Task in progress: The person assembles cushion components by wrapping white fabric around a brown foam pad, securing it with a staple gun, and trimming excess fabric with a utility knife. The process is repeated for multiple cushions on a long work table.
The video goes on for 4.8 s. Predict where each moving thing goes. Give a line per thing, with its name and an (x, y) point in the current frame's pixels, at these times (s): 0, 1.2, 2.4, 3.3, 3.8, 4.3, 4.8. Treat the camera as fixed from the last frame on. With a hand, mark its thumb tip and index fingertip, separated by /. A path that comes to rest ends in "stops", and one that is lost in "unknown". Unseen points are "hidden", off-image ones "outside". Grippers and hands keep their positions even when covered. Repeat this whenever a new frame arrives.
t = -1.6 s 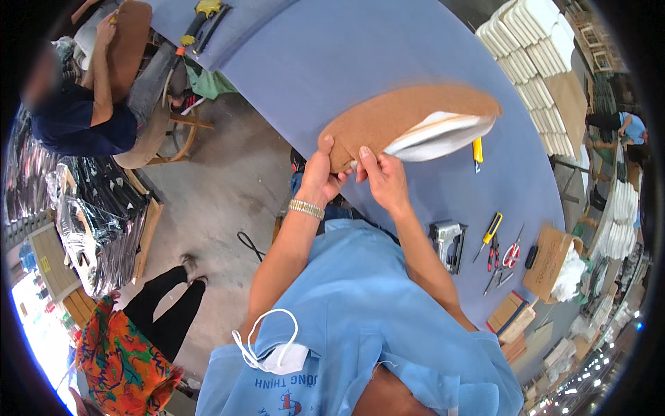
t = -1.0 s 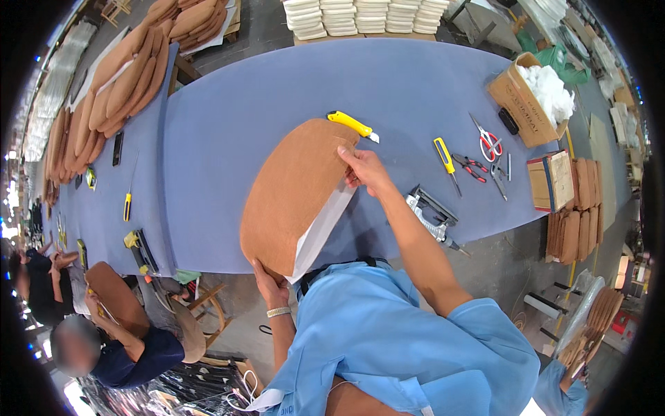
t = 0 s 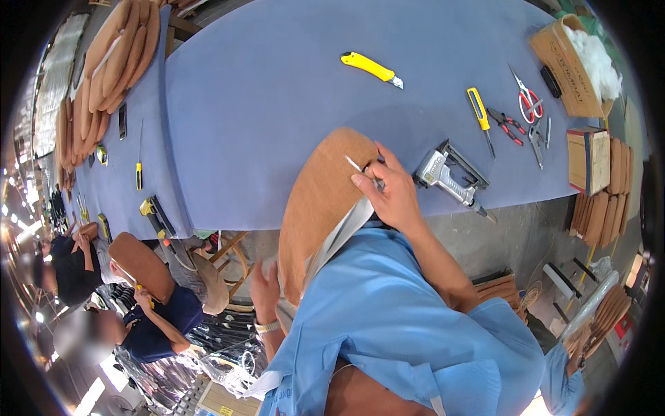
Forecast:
brown fabric-covered cushion with white lining: (322, 208) (324, 185) (326, 174) (324, 186) (326, 171) (319, 186) (321, 184)
silver pneumatic staple gun: (450, 175) (450, 175) (450, 175) (450, 175) (450, 175) (444, 169) (390, 183)
left hand: (279, 263)/(264, 259) (328, 210)/(348, 168) (326, 189)/(342, 153) (337, 171)/(330, 135) (357, 170)/(336, 133) (363, 165)/(339, 133) (351, 171)/(336, 133)
right hand: (356, 181)/(367, 183) (358, 179)/(370, 188) (356, 160)/(358, 165) (351, 164)/(351, 175) (360, 173)/(358, 180) (437, 189)/(447, 158) (386, 202)/(384, 161)

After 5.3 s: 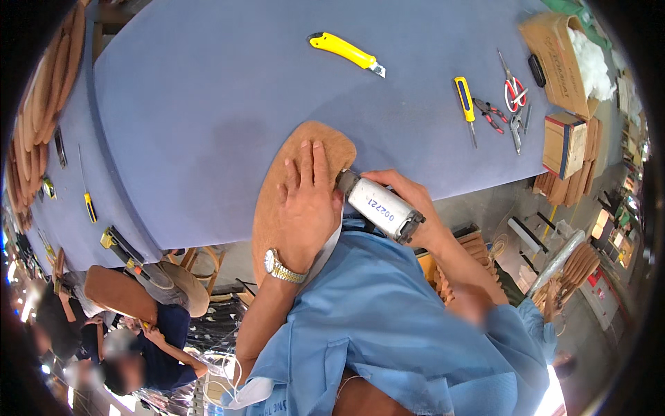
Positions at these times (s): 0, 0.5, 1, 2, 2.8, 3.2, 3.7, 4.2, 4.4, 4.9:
brown fabric-covered cushion with white lining: (299, 198) (299, 215) (298, 205) (295, 205) (293, 215) (295, 203) (299, 191) (306, 203) (292, 198) (255, 160)
silver pneumatic staple gun: (379, 207) (373, 199) (376, 203) (374, 211) (393, 170) (391, 167) (406, 164) (395, 181) (390, 189) (390, 189)
left hand: (334, 192)/(316, 143) (329, 188)/(308, 127) (330, 187)/(304, 142) (322, 190)/(300, 143) (345, 160)/(321, 126) (354, 149)/(326, 111) (371, 140)/(336, 107) (270, 244)/(272, 237) (264, 249)/(266, 232) (247, 220)/(248, 213)
right hand: (370, 220)/(366, 174) (362, 206)/(356, 165) (364, 204)/(359, 169) (363, 217)/(357, 178) (392, 175)/(389, 150) (386, 165)/(387, 150) (409, 136)/(406, 112) (358, 137)/(346, 121) (327, 116)/(308, 104) (296, 212)/(302, 198)

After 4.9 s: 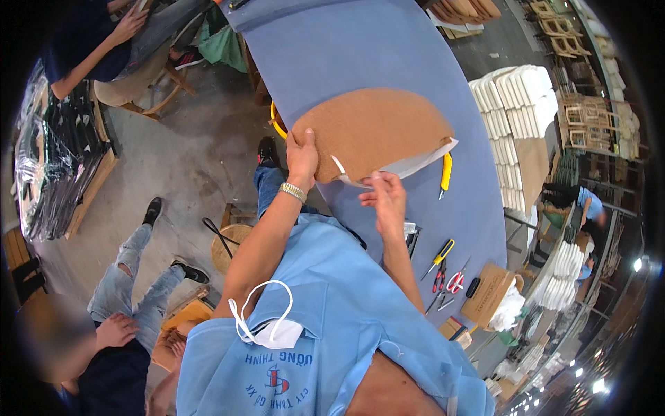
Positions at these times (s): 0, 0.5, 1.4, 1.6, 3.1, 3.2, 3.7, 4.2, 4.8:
brown fabric-covered cushion with white lining: (372, 132) (377, 131) (379, 114) (381, 111) (388, 106) (389, 105) (384, 102) (377, 96) (382, 104)
left hand: (309, 130)/(292, 130) (313, 133)/(313, 134) (329, 153)/(317, 131) (327, 149)/(315, 128) (323, 147)/(325, 122) (322, 146)/(323, 122) (317, 140)/(311, 112) (314, 128)/(308, 114) (323, 133)/(316, 113)
right hand: (378, 172)/(375, 175) (362, 162)/(359, 186) (341, 133)/(341, 153) (339, 137)/(342, 153) (332, 131)/(331, 145) (332, 132)/(331, 146) (328, 135)/(331, 144) (320, 127)/(317, 127) (331, 146)/(327, 146)

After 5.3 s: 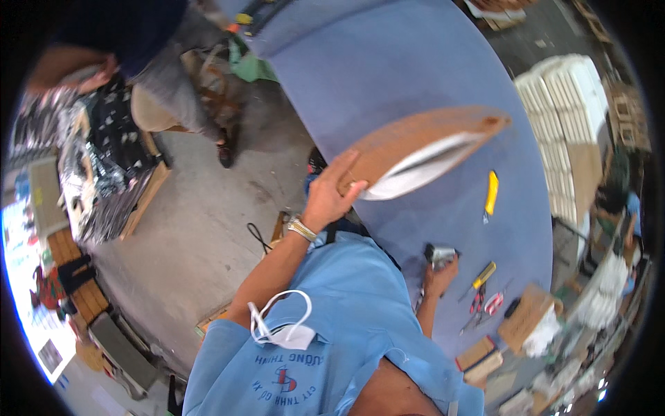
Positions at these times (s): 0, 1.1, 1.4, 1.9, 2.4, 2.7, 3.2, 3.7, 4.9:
brown fabric-covered cushion with white lining: (419, 149) (417, 156) (417, 153) (420, 152) (422, 152) (419, 152) (421, 158) (426, 149) (421, 220)
silver pneumatic staple gun: (439, 259) (388, 219) (387, 221) (384, 218) (378, 217) (416, 246) (465, 272) stops
left hand: (363, 184)/(353, 155) (360, 198)/(361, 159) (355, 200)/(360, 159) (356, 207)/(361, 161) (352, 199)/(360, 158) (362, 194)/(362, 156) (362, 202)/(366, 169) (362, 197)/(368, 162) (581, 359)/(591, 335)
right hand: (430, 267)/(454, 256) (379, 237)/(387, 198) (377, 240)/(386, 198) (372, 234)/(380, 196) (365, 231)/(378, 192) (401, 252)/(418, 223) (476, 172)/(479, 163) (488, 140)/(476, 146) (463, 218)/(451, 219)

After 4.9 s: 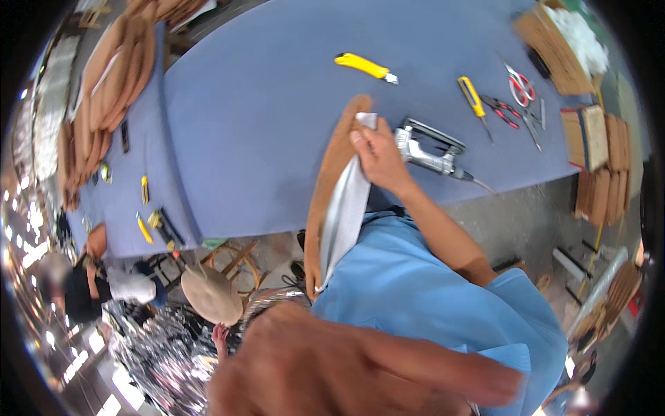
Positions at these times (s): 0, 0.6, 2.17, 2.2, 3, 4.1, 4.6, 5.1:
brown fabric-covered cushion with white lining: (338, 192) (341, 184) (348, 179) (348, 178) (349, 174) (352, 176) (351, 171) (348, 171)
silver pneumatic staple gun: (428, 149) (428, 149) (411, 170) (411, 169) (411, 170) (404, 172) (402, 178) (399, 180)
left hand: outside/(244, 393) (340, 129)/(343, 114) (371, 168)/(350, 131) (371, 169)/(350, 131) (369, 169)/(351, 126) (368, 176)/(345, 136) (365, 179)/(344, 137) (359, 178)/(341, 133)
right hand: (352, 137)/(358, 145) (357, 143)/(357, 156) (408, 188)/(402, 153) (407, 187)/(402, 153) (405, 186)/(399, 154) (399, 188)/(393, 153) (396, 194)/(390, 158) (394, 197)/(386, 160)

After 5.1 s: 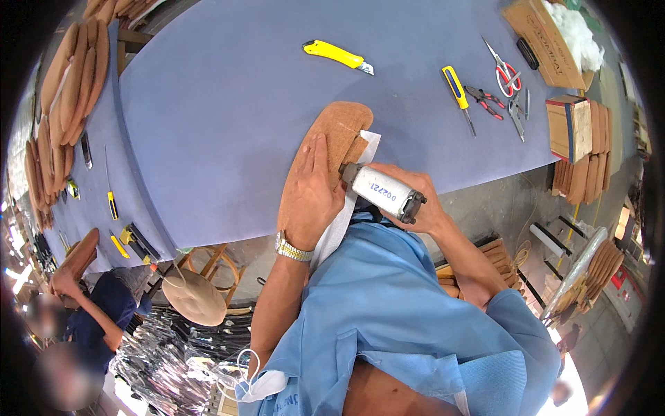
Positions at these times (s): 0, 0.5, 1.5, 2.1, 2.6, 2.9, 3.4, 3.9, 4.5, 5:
brown fabric-covered cushion with white lining: (324, 177) (322, 179) (320, 194) (322, 184) (315, 184) (314, 187) (315, 190) (323, 184) (321, 193) (326, 183)
silver pneumatic staple gun: (382, 191) (381, 193) (380, 189) (378, 190) (383, 195) (381, 203) (381, 204) (371, 203) (365, 195) (368, 203)
left hand: (337, 182)/(316, 135) (335, 183)/(317, 133) (333, 171)/(315, 126) (338, 189)/(308, 150) (336, 196)/(309, 153) (335, 197)/(309, 154) (331, 196)/(310, 152) (329, 194)/(310, 148) (312, 188)/(301, 158) (326, 203)/(292, 170)
right hand: (377, 206)/(368, 168) (373, 206)/(366, 168) (373, 204)/(363, 169) (370, 203)/(364, 170) (373, 207)/(364, 174) (372, 213)/(365, 182) (372, 215)/(363, 184) (365, 217)/(354, 186) (359, 207)/(353, 186) (363, 219)/(352, 189)

